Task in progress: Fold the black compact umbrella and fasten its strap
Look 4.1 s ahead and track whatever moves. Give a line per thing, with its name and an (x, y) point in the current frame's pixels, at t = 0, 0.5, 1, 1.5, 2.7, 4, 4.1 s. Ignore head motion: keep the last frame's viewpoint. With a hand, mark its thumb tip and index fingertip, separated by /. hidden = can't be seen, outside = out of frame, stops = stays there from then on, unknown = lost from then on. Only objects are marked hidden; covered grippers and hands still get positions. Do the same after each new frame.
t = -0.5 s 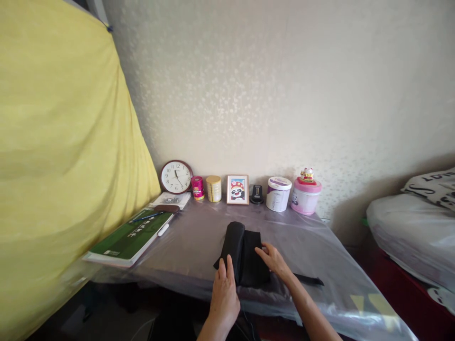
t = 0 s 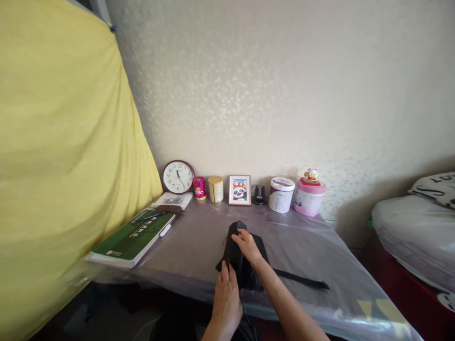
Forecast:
left hand: (228, 299)/(231, 265) (229, 288)/(228, 267) (236, 280)/(236, 262) (232, 283)/(231, 259) (234, 281)/(230, 257) (228, 288)/(229, 259) (228, 288)/(228, 260)
right hand: (233, 235)/(234, 231) (225, 241)/(223, 239) (222, 248)/(216, 250) (226, 239)/(224, 244) (257, 243)/(257, 246) (226, 242)/(223, 248) (227, 245)/(222, 248)

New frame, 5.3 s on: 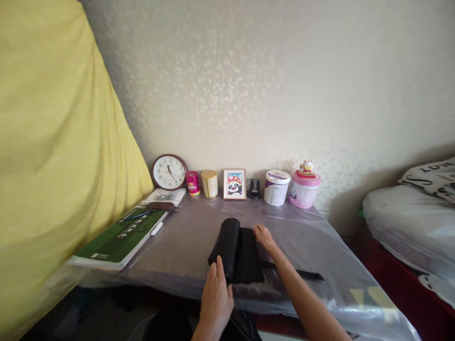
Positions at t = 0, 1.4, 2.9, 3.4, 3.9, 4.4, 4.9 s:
black compact umbrella: (232, 252) (228, 253) (226, 261) (228, 266) (227, 259) (232, 261) (234, 269)
right hand: (254, 226)/(250, 229) (231, 235)/(228, 234) (223, 243)/(234, 233) (230, 244)/(230, 241) (226, 248)/(241, 235) (232, 249)/(240, 236) (236, 252)/(234, 246)

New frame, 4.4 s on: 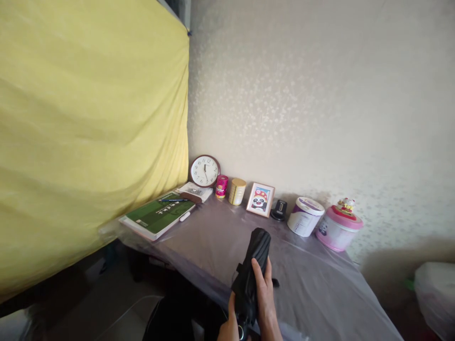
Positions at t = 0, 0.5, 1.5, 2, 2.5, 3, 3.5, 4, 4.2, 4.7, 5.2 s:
black compact umbrella: (251, 275) (254, 282) (254, 284) (252, 284) (252, 284) (252, 285) (252, 276) (246, 270) stops
left hand: (250, 334)/(235, 294) outside/(241, 286) outside/(235, 288) outside/(229, 291) outside/(238, 285) (244, 340)/(235, 282) (242, 311)/(235, 266) (233, 297)/(241, 263) (232, 297)/(242, 265) (233, 298)/(244, 271) (229, 306)/(235, 271)
right hand: (256, 262)/(263, 252) (260, 265)/(256, 259) (258, 264)/(257, 261) (255, 265)/(258, 261) (255, 266)/(256, 261) (255, 265)/(254, 263) (254, 263)/(259, 261) (251, 264)/(251, 255) (253, 265)/(251, 265) (251, 267)/(249, 270) (248, 254)/(246, 253)

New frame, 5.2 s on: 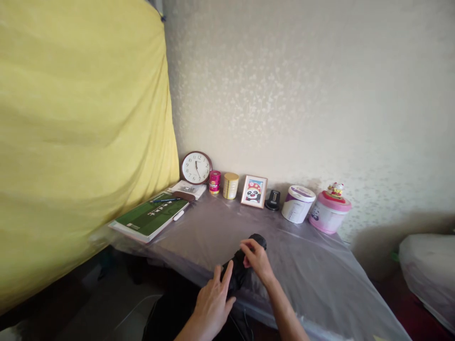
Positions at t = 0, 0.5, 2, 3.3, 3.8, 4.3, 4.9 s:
black compact umbrella: (240, 263) (241, 264) (238, 258) (252, 250) (262, 247) (242, 241) (251, 254)
left hand: (227, 296)/(232, 262) (220, 298)/(237, 265) (206, 280)/(222, 254) (230, 271)/(229, 251) (232, 277)/(225, 276) (234, 272)/(233, 264) (235, 285)/(234, 260)
right hand: (243, 245)/(241, 245) (243, 255)/(234, 246) (286, 272)/(280, 271) (290, 276)/(281, 272) unknown

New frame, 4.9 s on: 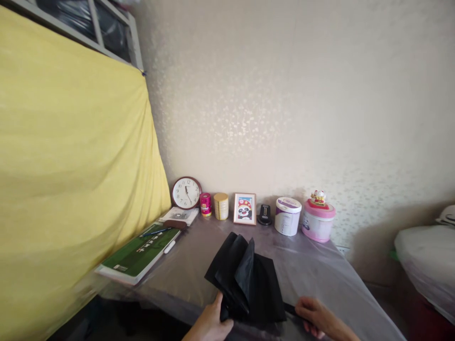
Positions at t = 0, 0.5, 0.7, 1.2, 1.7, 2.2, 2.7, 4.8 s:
black compact umbrella: (242, 279) (252, 287) (252, 287) (249, 290) (248, 288) stops
left hand: (227, 320)/(225, 290) (224, 328)/(224, 286) (224, 333)/(225, 287) (221, 339)/(229, 290) (223, 335)/(228, 297) (227, 331)/(240, 287) (228, 324)/(244, 292) (233, 340)/(237, 301)
right hand: (294, 310)/(299, 317) (288, 272)/(283, 270) (269, 267)/(260, 259) (254, 263)/(246, 263) (239, 272)/(234, 259) (243, 275)/(235, 275) (238, 282)/(230, 281) (233, 270)/(233, 263)

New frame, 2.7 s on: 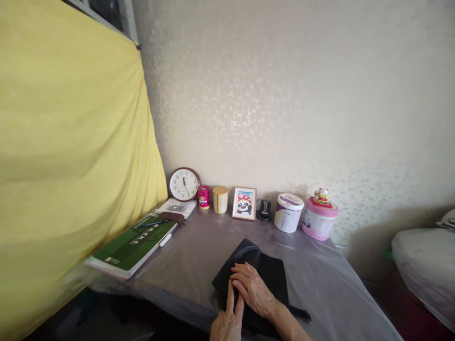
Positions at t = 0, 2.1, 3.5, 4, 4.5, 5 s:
left hand: (226, 322)/(243, 290) (231, 340)/(236, 299) (231, 332)/(239, 286) (231, 333)/(238, 284) (230, 334)/(236, 283) (231, 335)/(234, 284)
right hand: (238, 281)/(229, 279) (233, 268)/(232, 260) (232, 270)/(227, 271) (238, 244)/(237, 251) (279, 260)/(277, 261) (267, 273)/(267, 265)

